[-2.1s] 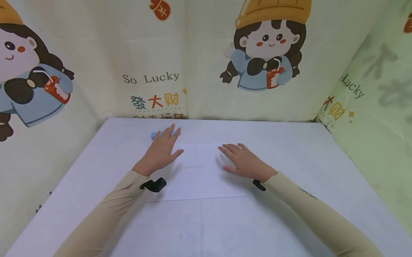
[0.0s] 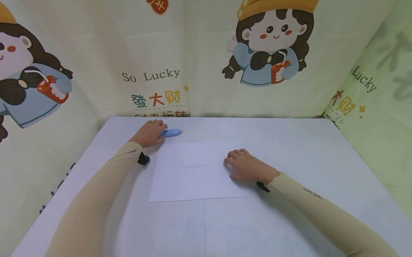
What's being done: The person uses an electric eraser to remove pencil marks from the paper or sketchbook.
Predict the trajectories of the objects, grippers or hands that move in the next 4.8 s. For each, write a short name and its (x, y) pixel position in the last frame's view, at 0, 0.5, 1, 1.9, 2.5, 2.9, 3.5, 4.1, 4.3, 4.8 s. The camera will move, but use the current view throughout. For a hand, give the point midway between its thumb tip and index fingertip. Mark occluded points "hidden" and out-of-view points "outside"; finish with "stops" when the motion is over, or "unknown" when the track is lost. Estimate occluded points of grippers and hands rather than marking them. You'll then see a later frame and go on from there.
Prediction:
light blue electric eraser: (169, 133) (170, 133) (170, 132) (175, 137) (179, 146) (176, 149) (181, 149) (178, 150) stops
left hand: (163, 133) (165, 134) (166, 133) (173, 138) (178, 148) (177, 153) (182, 154) (175, 156) stops

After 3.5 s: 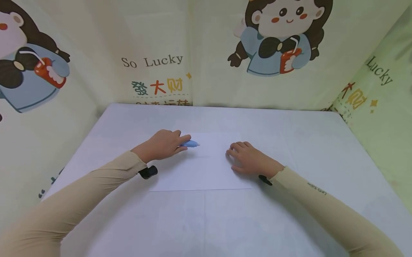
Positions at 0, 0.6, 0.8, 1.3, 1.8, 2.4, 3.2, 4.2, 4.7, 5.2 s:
light blue electric eraser: (187, 143) (182, 145) (182, 146) (180, 147) (178, 151) (175, 150) (178, 152) (181, 145) (182, 145) (178, 149)
left hand: (185, 146) (178, 148) (177, 147) (175, 147) (173, 150) (170, 151) (174, 151) (177, 145) (178, 145) (174, 150)

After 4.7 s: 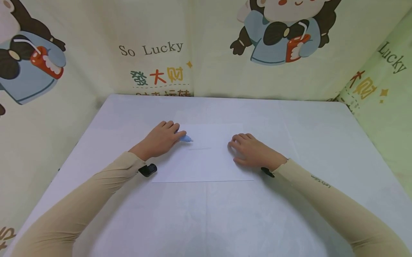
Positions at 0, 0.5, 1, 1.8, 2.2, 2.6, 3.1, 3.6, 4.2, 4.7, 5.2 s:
light blue electric eraser: (183, 138) (180, 143) stops
left hand: (180, 138) (175, 143) stops

